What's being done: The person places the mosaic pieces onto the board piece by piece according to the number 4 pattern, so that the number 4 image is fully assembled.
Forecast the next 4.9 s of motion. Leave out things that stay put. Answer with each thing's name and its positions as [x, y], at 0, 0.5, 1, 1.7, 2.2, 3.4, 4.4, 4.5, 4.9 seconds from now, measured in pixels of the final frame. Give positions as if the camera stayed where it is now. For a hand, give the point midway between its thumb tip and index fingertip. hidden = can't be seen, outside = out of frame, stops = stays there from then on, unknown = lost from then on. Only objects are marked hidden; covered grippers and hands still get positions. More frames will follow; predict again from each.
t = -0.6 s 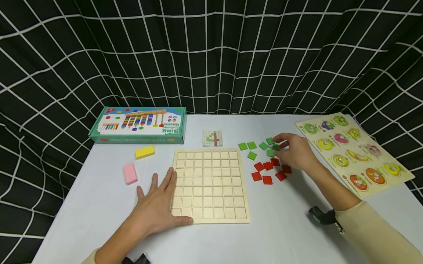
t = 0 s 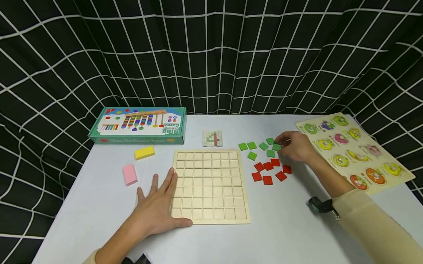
green square mosaic tile: [276, 147] [278, 146] [265, 146] [231, 151] [219, 153] stops
right hand: [281, 147] [282, 146] [270, 146] [235, 151] [224, 155] [223, 152] [262, 136] [265, 136] [272, 138]

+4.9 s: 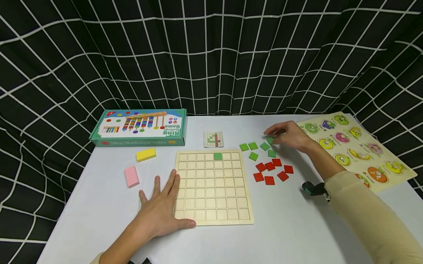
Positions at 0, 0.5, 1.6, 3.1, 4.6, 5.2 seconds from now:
green square mosaic tile: [270, 140] [271, 141] [268, 140] [225, 157] [210, 164] [210, 164]
right hand: [272, 138] [275, 141] [270, 140] [229, 158] [215, 166] [215, 164]

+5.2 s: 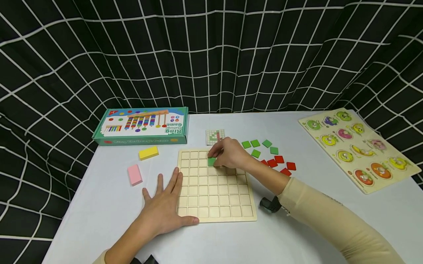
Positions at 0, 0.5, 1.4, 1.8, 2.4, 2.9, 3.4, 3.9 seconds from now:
bright green square mosaic tile: [255, 143] [255, 143] [255, 143] [255, 143] [255, 142] [254, 142] [246, 147] [227, 157]
right hand: [218, 162] [226, 150] [258, 140] [260, 142] [259, 141] [258, 143] [250, 147] [232, 158]

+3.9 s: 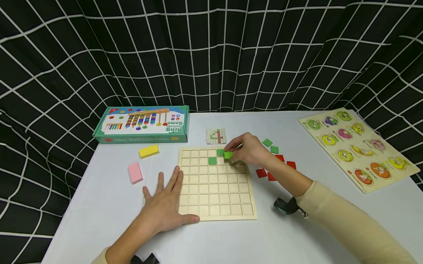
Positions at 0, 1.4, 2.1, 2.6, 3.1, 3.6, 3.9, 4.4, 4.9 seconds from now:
bright green square mosaic tile: [228, 155] [204, 169] stops
right hand: [232, 156] [208, 172] [210, 172] [217, 163] [235, 153] [251, 141] stops

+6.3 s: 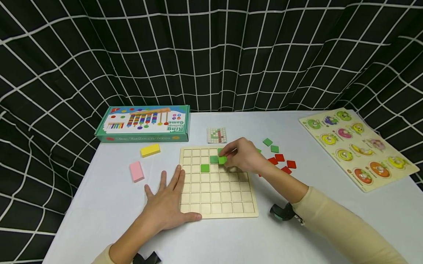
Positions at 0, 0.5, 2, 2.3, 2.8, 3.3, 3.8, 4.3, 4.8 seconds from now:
bright green square mosaic tile: [223, 160] [206, 172] [196, 177] stops
right hand: [227, 162] [211, 175] [202, 179] [200, 179] [206, 174] [234, 156] [264, 142] [271, 140] [270, 141]

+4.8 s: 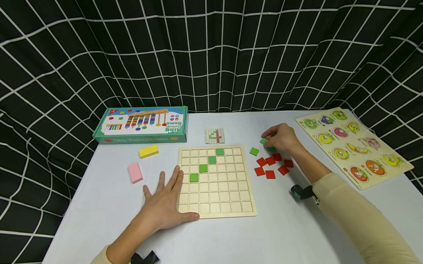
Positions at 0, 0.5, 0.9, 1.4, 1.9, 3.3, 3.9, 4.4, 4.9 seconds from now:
green square mosaic tile: [264, 141] [262, 140] [259, 143] [247, 151] [234, 161] [200, 184] [195, 187] stops
right hand: [268, 140] [266, 139] [263, 142] [252, 151] [239, 162] [204, 187] [200, 190] [199, 189] [207, 181]

